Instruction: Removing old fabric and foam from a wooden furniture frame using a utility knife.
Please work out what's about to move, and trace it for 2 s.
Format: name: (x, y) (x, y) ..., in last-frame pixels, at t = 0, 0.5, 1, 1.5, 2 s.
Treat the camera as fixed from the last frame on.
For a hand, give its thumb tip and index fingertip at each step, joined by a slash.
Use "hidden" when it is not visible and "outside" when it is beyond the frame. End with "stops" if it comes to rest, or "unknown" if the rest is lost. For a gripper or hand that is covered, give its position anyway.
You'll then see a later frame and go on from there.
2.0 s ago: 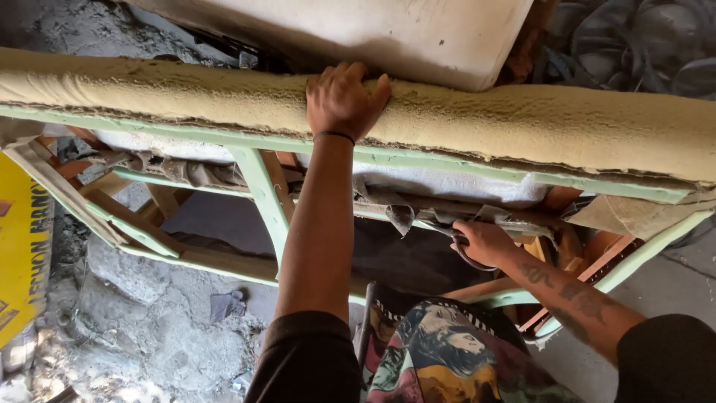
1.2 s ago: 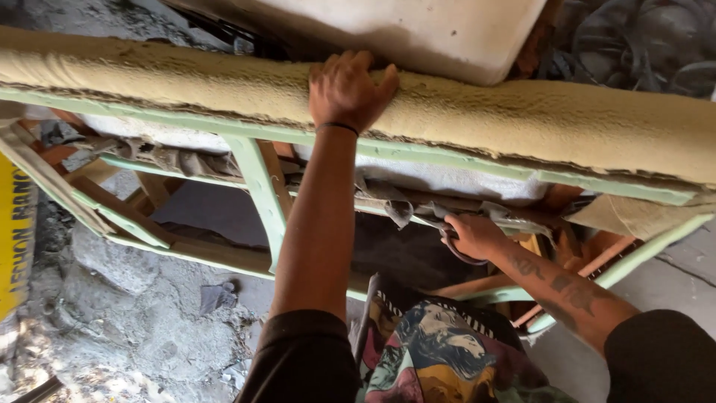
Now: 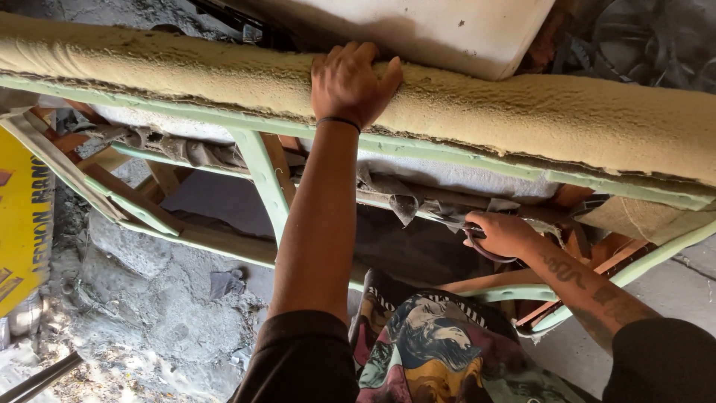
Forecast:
large metal scissors: (469, 231) (466, 230) (463, 229) (451, 222) (442, 219)
right hand: (466, 242)/(470, 231) (465, 241)/(467, 228) (464, 236)/(463, 224) (457, 227)/(456, 227) (447, 224)/(447, 220)

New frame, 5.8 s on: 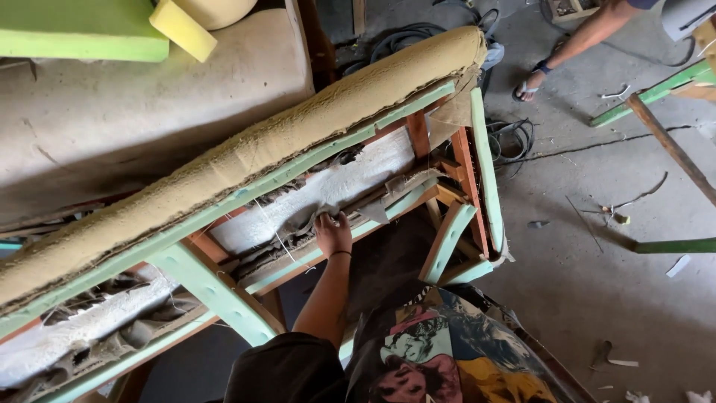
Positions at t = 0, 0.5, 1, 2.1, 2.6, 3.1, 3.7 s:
large metal scissors: hidden hidden (559, 300) (408, 240) (376, 349) (395, 402) outside
green utility knife: hidden hidden hidden outside (615, 38) (583, 104) (511, 281)
left hand: (342, 213)/(331, 215) (356, 190)/(343, 209) (384, 231)/(380, 231) (402, 238)/(413, 234) (387, 347)/(388, 352) (398, 400)/(404, 401) outside/(319, 402)

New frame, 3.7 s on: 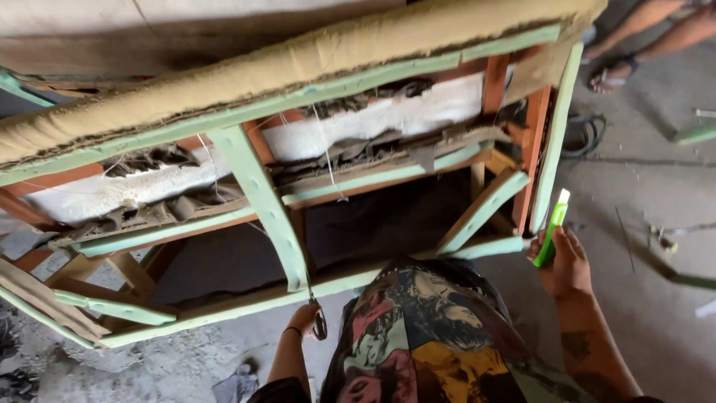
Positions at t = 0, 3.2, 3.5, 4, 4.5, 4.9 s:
green utility knife: (552, 229) (425, 317) (380, 194) (315, 177) (304, 170) (299, 171)
left hand: (317, 313)/(322, 310) (271, 267)/(258, 264) (274, 249)/(251, 238) (261, 228)/(251, 220) (255, 230)/(257, 225) (252, 229)/(255, 225)
right hand: (555, 229)/(547, 243) (434, 317)/(431, 310) (383, 210)/(383, 200) (323, 196)/(321, 188) (312, 187)/(320, 186) (310, 188)/(315, 185)

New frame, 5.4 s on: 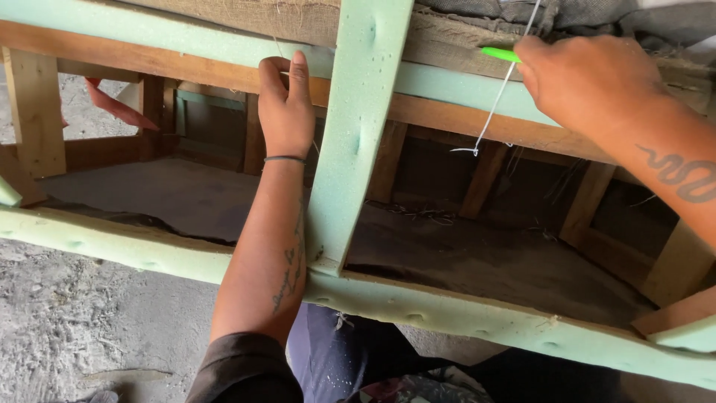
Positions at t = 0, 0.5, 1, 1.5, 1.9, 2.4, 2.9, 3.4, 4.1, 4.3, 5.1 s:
green utility knife: (505, 55) (561, 61) (427, 42) (442, 41) (536, 63) (520, 57) (415, 44) (505, 62) (601, 109) (606, 112) (593, 80)
left hand: (297, 57)/(297, 78) (304, 50)/(306, 69) (304, 52)/(306, 67) (296, 61)/(296, 77) (294, 63)/(295, 80) (303, 63)/(307, 79) (309, 60)/(313, 74) (308, 66)/(312, 85) (514, 124)/(511, 80) (488, 96)/(491, 48) (481, 87)/(488, 59)
right hand: (533, 68)/(546, 68) (579, 79)/(597, 68) (445, 50)/(458, 44) (468, 53)/(491, 56) (567, 76)/(588, 85) (540, 73)/(542, 49) (457, 59)/(448, 57) (547, 80)/(547, 72) (598, 121)/(603, 122) (603, 123)/(605, 124) (601, 97)/(602, 70)

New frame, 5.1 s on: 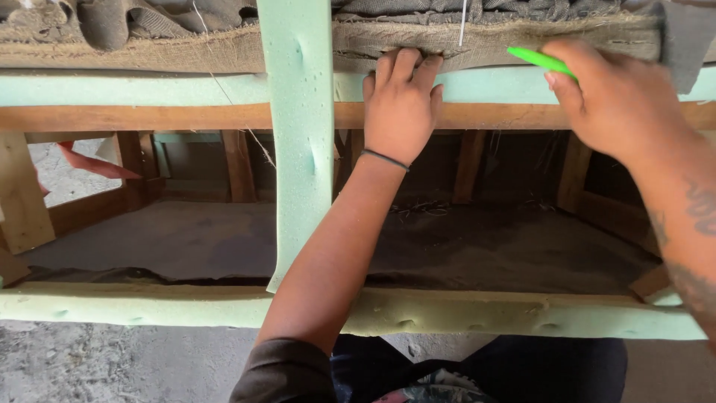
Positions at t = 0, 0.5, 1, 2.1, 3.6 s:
green utility knife: (545, 62) (485, 47) (558, 48) (595, 43) (521, 55)
left hand: (436, 89)/(435, 61) (426, 76)/(426, 85) (416, 86)/(432, 91) (434, 87)/(445, 89) (436, 92)/(455, 94)
right hand: (555, 77)/(551, 50) (503, 52)/(535, 53) (581, 50)/(616, 53) (618, 49)/(649, 48) (537, 62)/(565, 60)

